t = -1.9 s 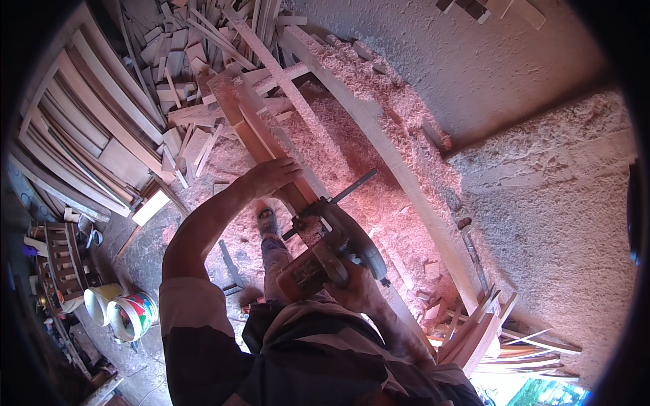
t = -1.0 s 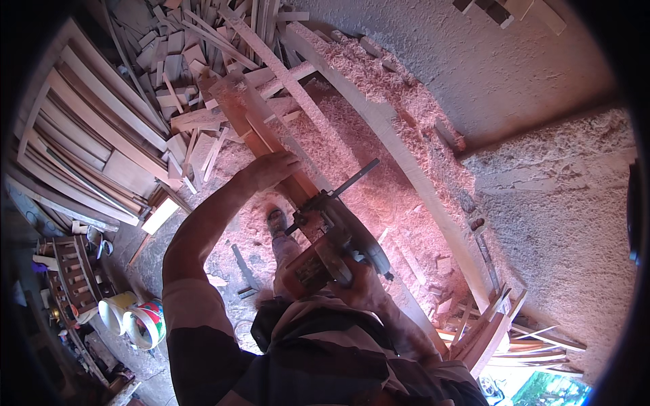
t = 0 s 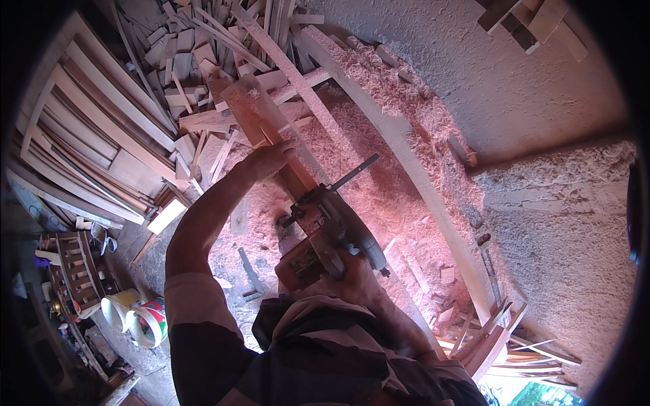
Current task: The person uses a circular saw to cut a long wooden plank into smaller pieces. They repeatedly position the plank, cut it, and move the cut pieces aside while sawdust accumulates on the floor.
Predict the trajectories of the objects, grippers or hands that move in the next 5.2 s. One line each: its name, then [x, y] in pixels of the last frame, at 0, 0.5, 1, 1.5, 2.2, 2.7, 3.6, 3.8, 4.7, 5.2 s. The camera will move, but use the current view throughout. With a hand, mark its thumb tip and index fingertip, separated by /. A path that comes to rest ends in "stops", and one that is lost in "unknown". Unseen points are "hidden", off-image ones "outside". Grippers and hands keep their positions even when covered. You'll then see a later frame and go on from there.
circular saw with guide fence: [327, 238] [319, 224] [312, 216] [300, 201] [283, 176] [276, 159] [261, 145] [259, 138] [226, 87] [403, 195]
left hand: [281, 172]/[295, 150] [283, 172]/[295, 149] [270, 158]/[290, 140] [262, 168]/[248, 147] [238, 206]/[251, 202] [225, 192]/[240, 184] [215, 179]/[220, 175] [208, 171]/[216, 168] [175, 122]/[182, 119] [343, 202]/[334, 179]
right hand: [325, 276]/[329, 251] [315, 263]/[319, 240] [309, 254]/[314, 231] [294, 233]/[302, 213] [272, 206]/[276, 184] [259, 190]/[265, 170] [241, 171]/[244, 151] [240, 160]/[243, 139] [210, 109]/[213, 90] [383, 224]/[398, 203]

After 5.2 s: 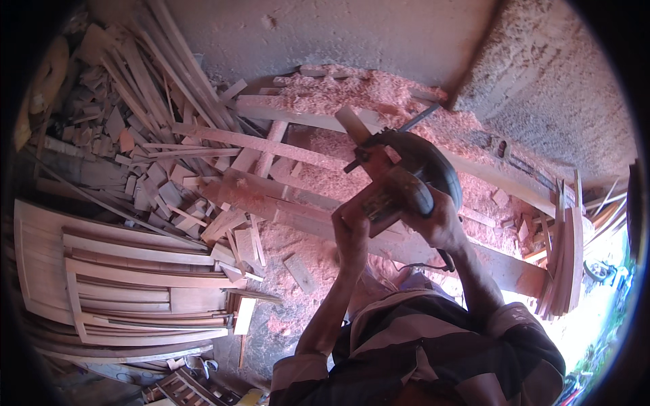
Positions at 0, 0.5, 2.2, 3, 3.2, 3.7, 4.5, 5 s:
circular saw with guide fence: [403, 181] [506, 256] [486, 268] [481, 259] [481, 258] [483, 260] [485, 262] [480, 260]
left hand: [364, 220]/[347, 206] [480, 275]/[470, 255] [482, 240]/[473, 238] [480, 234]/[470, 230] [480, 234]/[470, 230] [484, 236]/[473, 233] [487, 238]/[476, 236] [481, 235]/[472, 230]
right hand: [403, 215]/[403, 190] [490, 274]/[501, 255] [453, 296]/[460, 288] [480, 314]/[488, 305] [481, 314]/[490, 304] [479, 316]/[490, 304] [479, 316]/[486, 308] [515, 322]/[512, 317]

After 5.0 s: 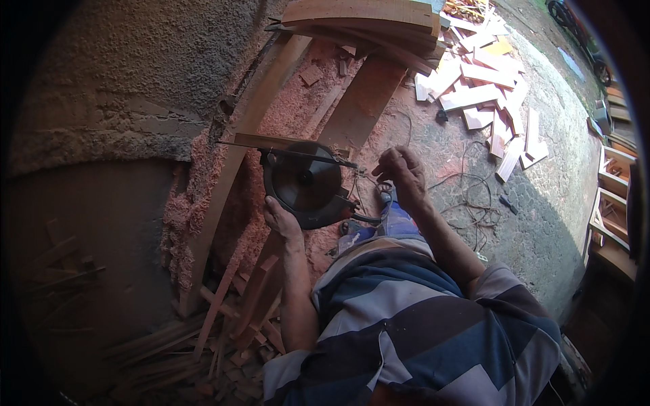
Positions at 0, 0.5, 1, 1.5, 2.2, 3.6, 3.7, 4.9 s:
right hand: [388, 158]/[384, 155] [365, 180]/[364, 165] [367, 184]/[372, 197] [351, 215]/[358, 209] [344, 210]/[347, 213] [345, 214]/[366, 155] stops

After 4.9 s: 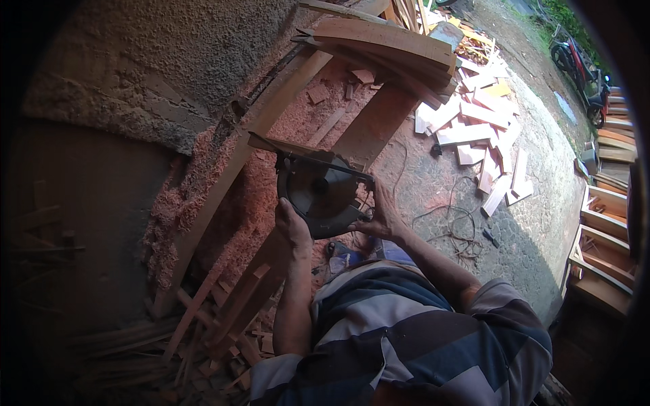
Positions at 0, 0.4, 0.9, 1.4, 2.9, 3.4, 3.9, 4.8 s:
left hand: [281, 198]/[288, 196] [283, 198]/[289, 196] [287, 197]/[292, 194] [287, 198]/[291, 195] [288, 204]/[281, 202] [288, 202]/[282, 200] [288, 204]/[280, 203] [353, 226]/[352, 191]
right hand: [352, 227]/[374, 173] [353, 227]/[375, 174] [355, 226]/[374, 173] [358, 224]/[375, 173] [365, 151]/[374, 124] [366, 151]/[377, 121] [363, 161]/[377, 130] [360, 226]/[360, 223]

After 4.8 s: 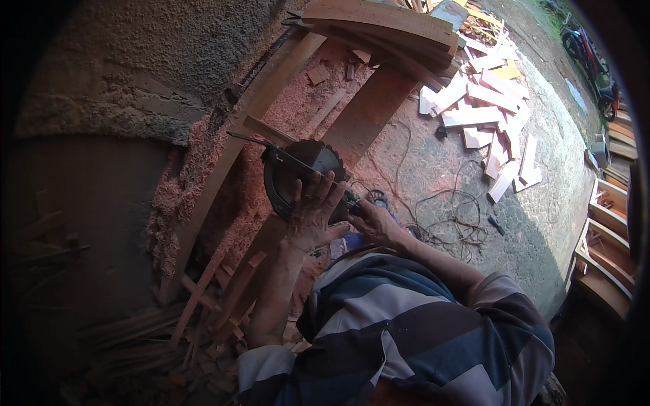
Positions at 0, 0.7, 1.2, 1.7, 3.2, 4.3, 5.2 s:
circular saw with guide fence: [305, 183] [305, 182] [304, 182] [304, 181] [261, 267] [263, 267] [267, 267]
left hand: [343, 218]/[339, 183] [345, 214]/[350, 187] [345, 215]/[348, 186] [345, 213]/[344, 185] [250, 313]/[235, 315] [262, 281]/[240, 283] [268, 283]/[243, 283]
right hand: [350, 218]/[352, 214] [353, 215]/[363, 206] [358, 193]/[347, 214] [339, 245]/[331, 231] [299, 265]/[262, 259] [288, 267]/[270, 260] [292, 263]/[272, 260]

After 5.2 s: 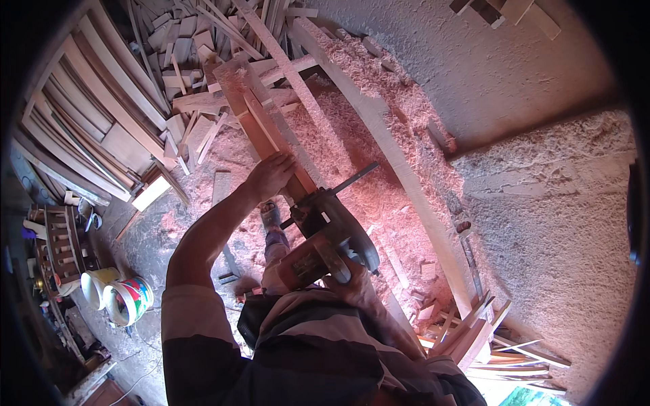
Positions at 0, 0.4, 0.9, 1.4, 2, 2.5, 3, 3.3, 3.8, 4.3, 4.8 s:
circular saw with guide fence: [325, 240] [320, 229] [314, 217] [302, 201] [291, 185] [284, 176] [279, 163] [275, 159] [266, 144] [255, 127] [248, 115]
left hand: [283, 192]/[295, 163] [281, 188]/[295, 161] [275, 152]/[284, 138] [266, 165]/[283, 140] [258, 147]/[276, 125] [257, 143]/[277, 121] [246, 136]/[240, 123] [228, 185]/[244, 185] [218, 164]/[231, 164] [210, 150]/[225, 145] [204, 139]/[219, 133]
right hand: [325, 279]/[331, 250] [322, 270]/[325, 246] [315, 261]/[317, 239] [303, 242]/[303, 219] [293, 226]/[293, 201] [284, 215]/[286, 191] [275, 199]/[279, 178] [267, 186]/[269, 164] [254, 170]/[258, 151] [244, 150]/[249, 134] [237, 137]/[243, 123]

